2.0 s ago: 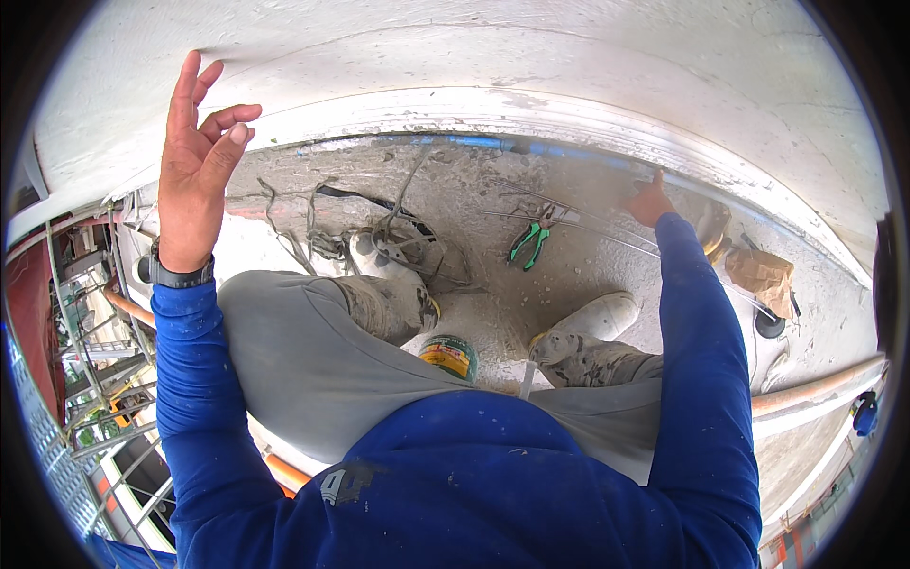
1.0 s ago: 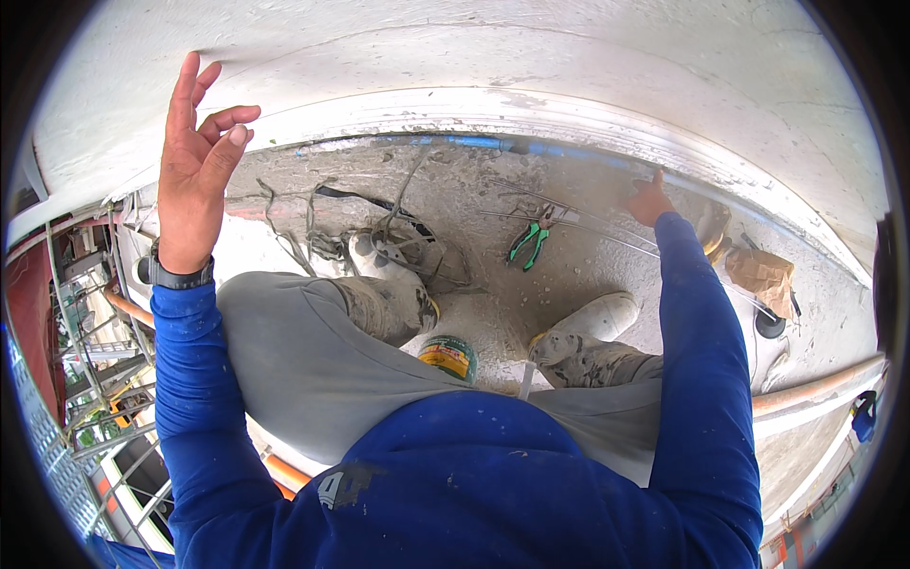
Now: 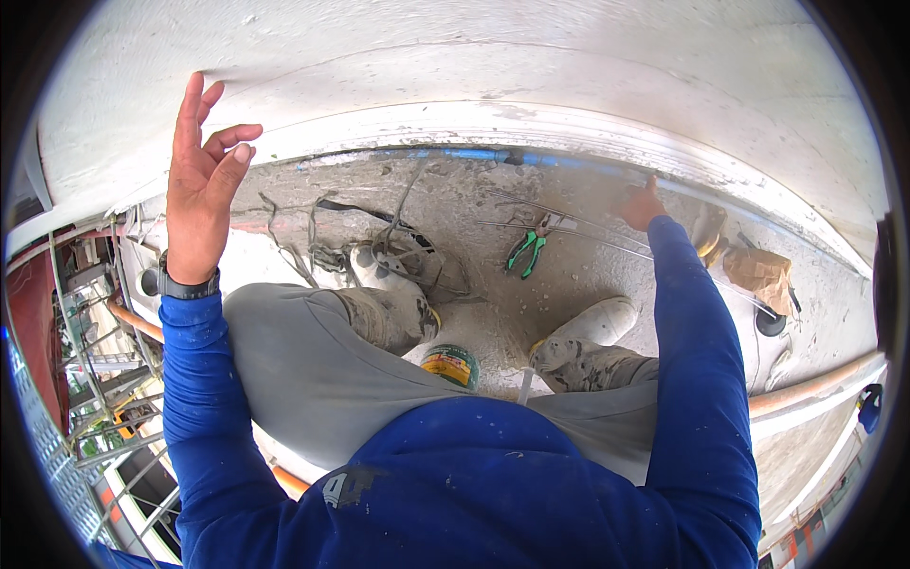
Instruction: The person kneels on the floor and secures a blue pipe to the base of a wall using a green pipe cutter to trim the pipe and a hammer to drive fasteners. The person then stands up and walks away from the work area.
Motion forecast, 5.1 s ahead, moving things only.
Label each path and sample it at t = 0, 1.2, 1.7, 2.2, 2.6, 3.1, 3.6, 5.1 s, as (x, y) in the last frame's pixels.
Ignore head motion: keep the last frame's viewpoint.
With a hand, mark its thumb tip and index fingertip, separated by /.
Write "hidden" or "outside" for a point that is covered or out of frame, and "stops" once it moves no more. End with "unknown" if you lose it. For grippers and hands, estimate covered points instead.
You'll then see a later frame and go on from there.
left hand: (248, 141)/(203, 77) (246, 145)/(201, 74) (247, 145)/(200, 76) (246, 145)/(204, 79) (244, 150)/(202, 78) (245, 145)/(205, 74) (244, 147)/(202, 76) (458, 252)/(489, 208)
right hand: (609, 210)/(619, 199) (611, 202)/(622, 193) (611, 206)/(619, 196) (610, 213)/(610, 209) (608, 213)/(611, 206) (608, 211)/(616, 197) (604, 206)/(606, 197) (617, 174)/(632, 174)

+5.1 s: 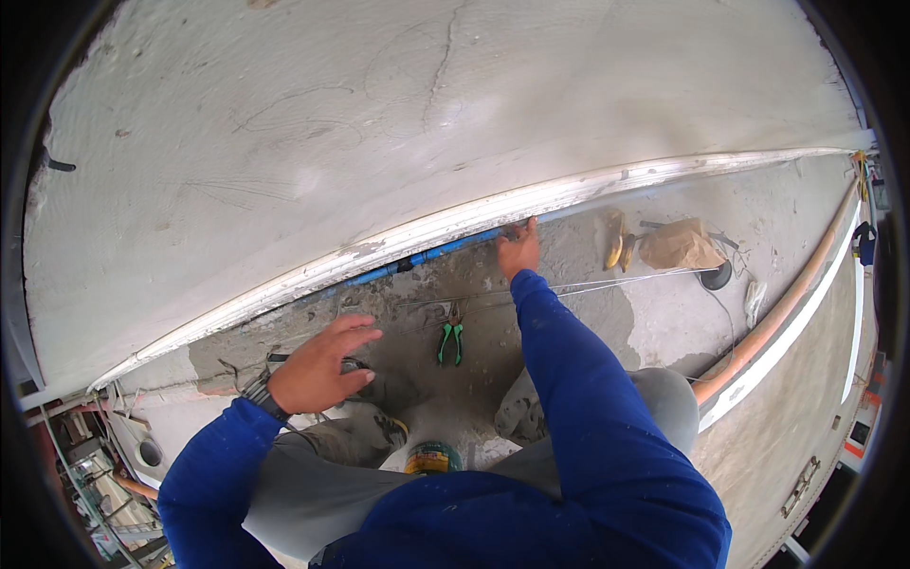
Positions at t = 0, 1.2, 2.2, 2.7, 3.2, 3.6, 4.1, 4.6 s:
left hand: (366, 378)/(377, 335) (463, 295)/(456, 272) (467, 292)/(460, 273) (464, 308)/(459, 286) (460, 322)/(458, 300) (469, 300)/(463, 278) (475, 293)/(466, 275) (475, 300)/(470, 281)
right hand: (500, 236)/(517, 227) (557, 224)/(580, 203) (560, 226)/(579, 208) (547, 225)/(579, 212) (544, 226)/(579, 213) (553, 221)/(587, 208) (548, 228)/(574, 206) (499, 270)/(517, 227)

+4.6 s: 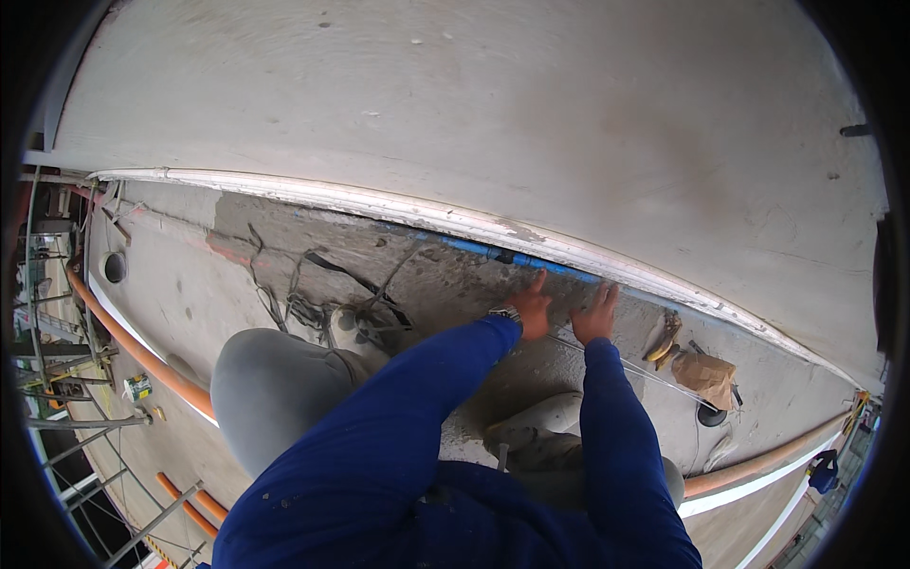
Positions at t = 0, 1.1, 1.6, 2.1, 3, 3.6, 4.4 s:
left hand: (542, 322)/(544, 303) (508, 284)/(498, 263) (525, 283)/(515, 274) (539, 265)/(534, 269) (538, 270)/(539, 273) (523, 263)/(523, 266) (491, 258)/(494, 264)

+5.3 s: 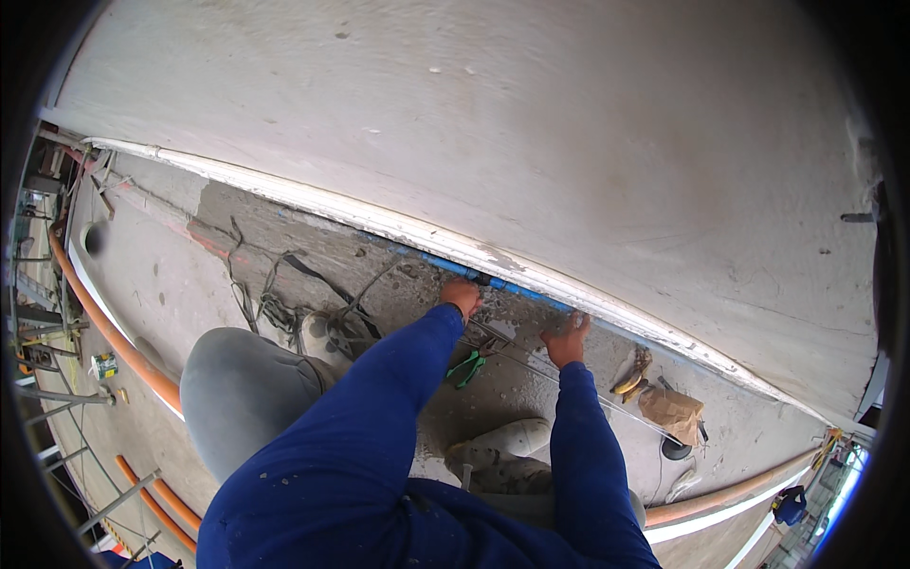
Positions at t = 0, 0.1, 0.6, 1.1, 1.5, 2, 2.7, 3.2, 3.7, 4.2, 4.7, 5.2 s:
left hand: (468, 285)/(469, 285) (466, 286)/(467, 286) (466, 287)/(465, 286) (483, 294)/(483, 297) (483, 289)/(486, 295) (491, 289)/(497, 298) (484, 282)/(495, 290) (484, 283)/(492, 289) (479, 292)/(485, 296) (454, 282)/(450, 280) (450, 283)/(446, 283) (464, 281)/(456, 283)

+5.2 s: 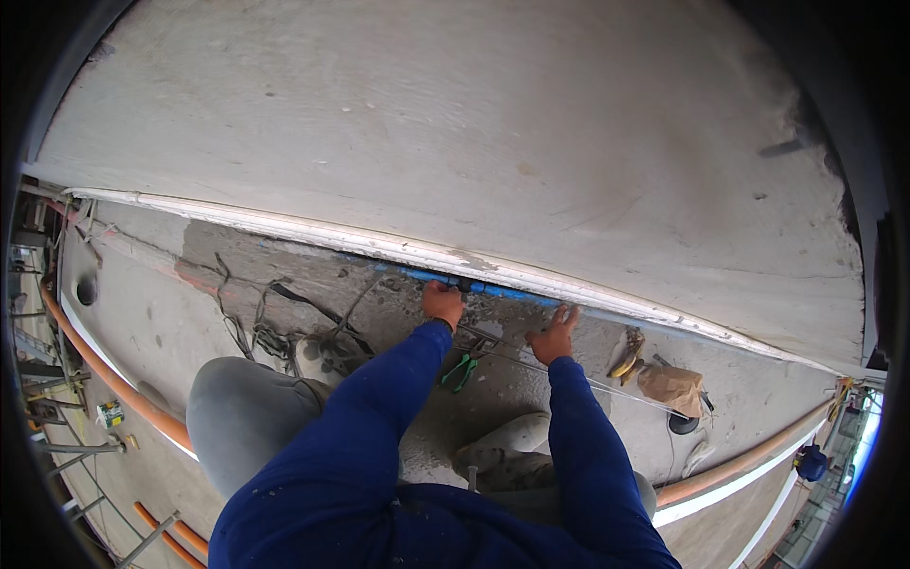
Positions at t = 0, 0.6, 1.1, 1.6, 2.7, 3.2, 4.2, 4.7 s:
right hand: (527, 333)/(567, 307) (525, 331)/(566, 306) (526, 330)/(565, 304) (536, 330)/(568, 306) (465, 322)/(477, 299) stops

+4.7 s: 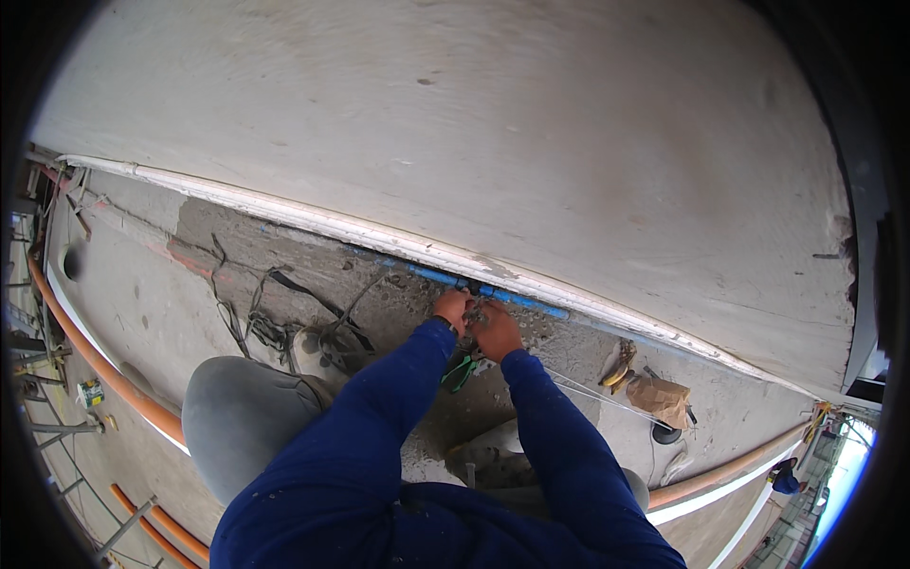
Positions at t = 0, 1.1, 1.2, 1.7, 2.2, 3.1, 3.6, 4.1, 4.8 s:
green-handled pliers: (465, 366) (463, 371) (463, 369) (465, 366) (464, 351) (473, 345) (480, 331) (487, 327) (486, 326)
right hand: (472, 324)/(481, 304) (466, 367)/(480, 366) (465, 367)/(479, 365) (464, 369)/(475, 360) (468, 354)/(466, 348) (476, 351)/(473, 347) (485, 336)/(484, 334) (489, 329)/(489, 333) (484, 330)/(481, 326)

